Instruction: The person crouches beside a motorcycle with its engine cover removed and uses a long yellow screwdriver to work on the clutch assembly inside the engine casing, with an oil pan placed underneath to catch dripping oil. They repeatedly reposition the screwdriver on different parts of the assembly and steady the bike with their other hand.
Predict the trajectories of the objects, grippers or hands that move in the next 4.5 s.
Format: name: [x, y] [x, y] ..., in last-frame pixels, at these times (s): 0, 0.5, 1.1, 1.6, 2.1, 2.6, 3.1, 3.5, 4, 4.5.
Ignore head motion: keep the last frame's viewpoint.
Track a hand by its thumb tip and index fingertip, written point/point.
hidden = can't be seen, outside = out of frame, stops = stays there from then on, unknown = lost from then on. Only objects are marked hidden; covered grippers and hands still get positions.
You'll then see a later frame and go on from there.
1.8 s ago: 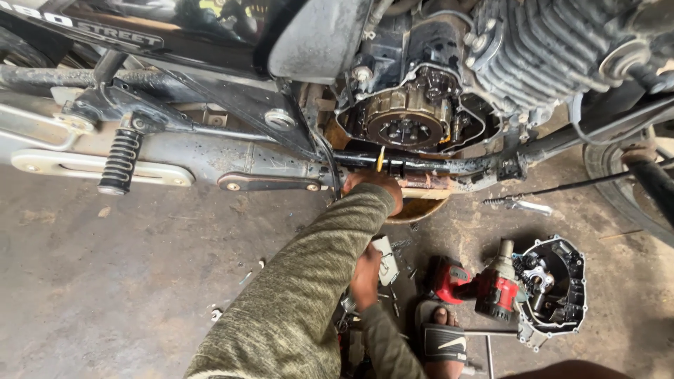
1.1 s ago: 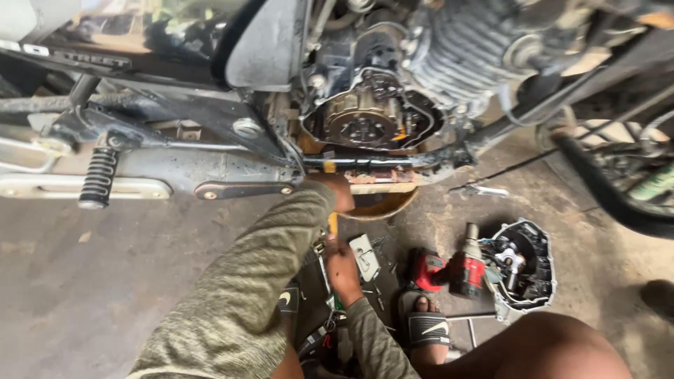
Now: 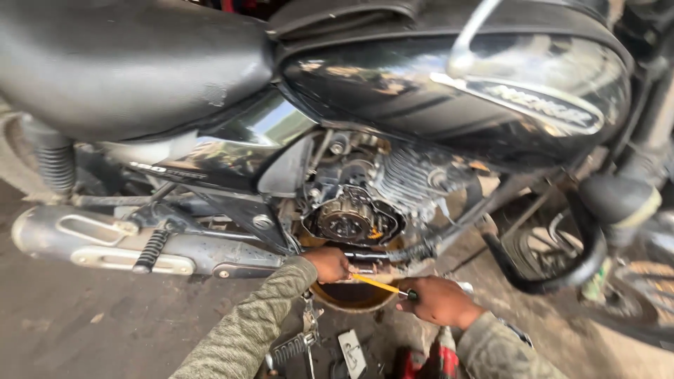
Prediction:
long yellow screwdriver with green handle: [379, 285] [367, 287] [362, 285] [365, 281] [377, 283] [374, 288] [372, 289] [368, 286] [364, 290] [360, 292]
left hand: [351, 278]/[343, 279] [338, 285]/[330, 276] [334, 286]/[324, 276] [338, 285]/[327, 279] [346, 289]/[332, 281] [338, 297]/[331, 284] [337, 297]/[330, 284] [333, 296]/[325, 285] [329, 299]/[321, 289] [325, 302]/[318, 292]
right hand: [400, 307]/[397, 288] [400, 312]/[391, 298] [396, 310]/[384, 295] [404, 302]/[391, 290] [411, 302]/[397, 286] [410, 306]/[394, 290] [403, 313]/[391, 294] [394, 309]/[386, 291] [388, 309]/[384, 294] [386, 312]/[381, 291]

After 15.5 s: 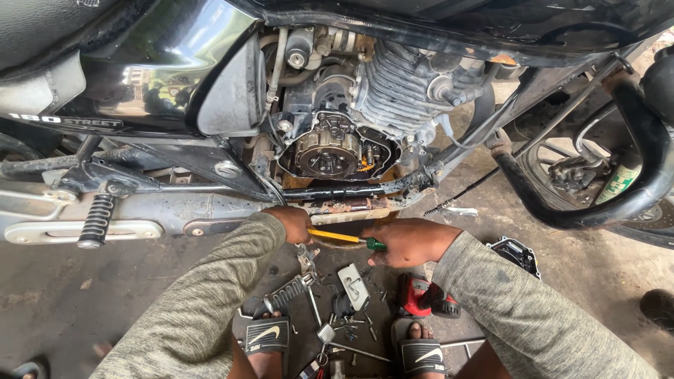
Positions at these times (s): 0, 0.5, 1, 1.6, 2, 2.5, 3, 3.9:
long yellow screwdriver with green handle: [343, 237] [342, 236] [342, 236] [342, 237] [344, 237] [347, 239] [359, 230] [386, 220]
left hand: [309, 244]/[307, 234] [309, 243]/[306, 234] [309, 243]/[305, 233] [309, 243]/[305, 233] [312, 242]/[303, 234] [314, 245]/[303, 232] [323, 242]/[309, 228] [349, 231]/[341, 224]
right hand: [371, 264]/[366, 242] [370, 265]/[365, 240] [370, 264]/[364, 238] [370, 264]/[364, 238] [371, 265]/[365, 238] [374, 267]/[367, 240] [380, 258]/[377, 240] [428, 220]/[415, 208]

